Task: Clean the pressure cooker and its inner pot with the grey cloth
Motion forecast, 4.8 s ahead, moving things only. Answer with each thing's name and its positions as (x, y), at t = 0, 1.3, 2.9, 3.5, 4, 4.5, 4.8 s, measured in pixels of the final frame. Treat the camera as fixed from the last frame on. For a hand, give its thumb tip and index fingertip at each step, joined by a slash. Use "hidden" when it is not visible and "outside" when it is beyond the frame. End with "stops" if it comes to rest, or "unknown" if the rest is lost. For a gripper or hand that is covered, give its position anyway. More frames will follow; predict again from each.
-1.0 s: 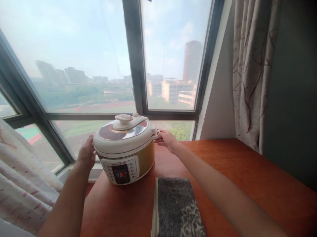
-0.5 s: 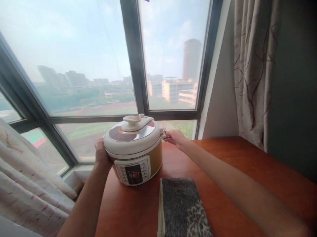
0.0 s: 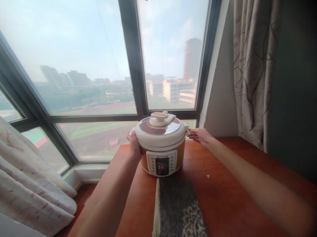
white and gold pressure cooker: (161, 145) (178, 151) (177, 157) stops
grey patterned cloth: (178, 208) (178, 208) (181, 206) (214, 164) (249, 118) (184, 114) (179, 104)

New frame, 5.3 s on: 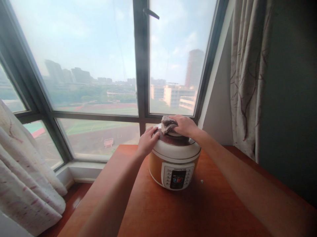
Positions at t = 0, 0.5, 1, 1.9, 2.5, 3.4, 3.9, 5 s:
grey patterned cloth: (169, 125) (173, 127) (166, 126) (185, 127) (173, 122) (191, 137) (181, 139) (174, 141)
right hand: (173, 127)/(168, 117) (178, 134)/(172, 121) (167, 129)/(164, 123) (187, 132)/(186, 123) (168, 121)/(169, 122) (187, 148)/(185, 141) (172, 153)/(168, 139) (176, 156)/(168, 140)

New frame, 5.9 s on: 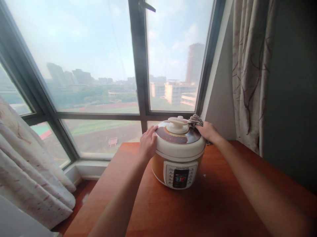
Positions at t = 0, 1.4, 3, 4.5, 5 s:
grey patterned cloth: (196, 122) (195, 125) (176, 113) (179, 114) (180, 114)
right hand: (195, 125)/(195, 126) (191, 124)/(187, 121) (171, 112)/(171, 111) (175, 111)/(174, 113) unknown

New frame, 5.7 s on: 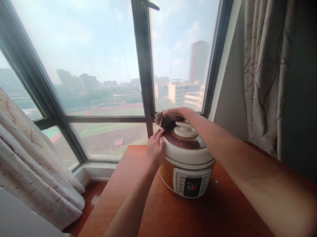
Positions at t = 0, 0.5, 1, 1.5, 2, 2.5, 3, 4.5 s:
grey patterned cloth: (165, 120) (164, 123) (157, 132) (170, 135) (169, 151) (167, 138) (169, 121) (185, 117)
left hand: (161, 138)/(165, 130) (161, 138)/(164, 131) (142, 128)/(145, 122) (170, 135)/(168, 125) (175, 174)/(170, 149) (168, 149)/(167, 130) (174, 125)/(175, 122) (183, 123)/(181, 124)
right hand: (162, 114)/(163, 115) (161, 122)/(163, 124) (162, 131)/(160, 133) (191, 121)/(184, 116) (190, 120)/(185, 121) (199, 121)/(194, 119) (203, 128)/(200, 125) (205, 131)/(199, 128)

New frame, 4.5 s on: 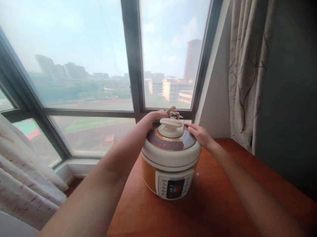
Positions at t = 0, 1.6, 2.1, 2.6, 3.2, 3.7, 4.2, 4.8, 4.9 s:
grey patterned cloth: (171, 113) (165, 111) (148, 125) (148, 139) (160, 115) (151, 118) (141, 122) (137, 140) (139, 147)
left hand: (169, 120)/(167, 121) (163, 115)/(165, 116) (145, 133)/(150, 128) (150, 152)/(154, 133) (162, 119)/(162, 122) unknown

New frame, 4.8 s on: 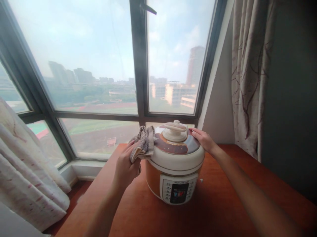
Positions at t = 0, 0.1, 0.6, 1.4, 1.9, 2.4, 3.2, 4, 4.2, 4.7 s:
grey patterned cloth: (143, 143) (145, 150) (147, 140) (145, 151) (183, 172) (161, 150) (181, 156) (173, 156) (174, 157) (176, 157)
left hand: (142, 155)/(146, 145) (144, 164)/(146, 148) (147, 147)/(148, 134) (151, 165)/(143, 151) (189, 188)/(196, 167) (169, 161)/(162, 142) (188, 179)/(199, 153) (143, 138)/(145, 135) (146, 137)/(151, 136) (145, 140)/(150, 137)
right hand: (192, 132)/(188, 129) (192, 132)/(188, 129) (193, 132)/(188, 129) (193, 132)/(188, 129) (193, 132)/(188, 130) (193, 132)/(188, 129) (193, 132)/(189, 130) (158, 174)/(159, 146) (155, 169)/(155, 144) (162, 174)/(161, 153)

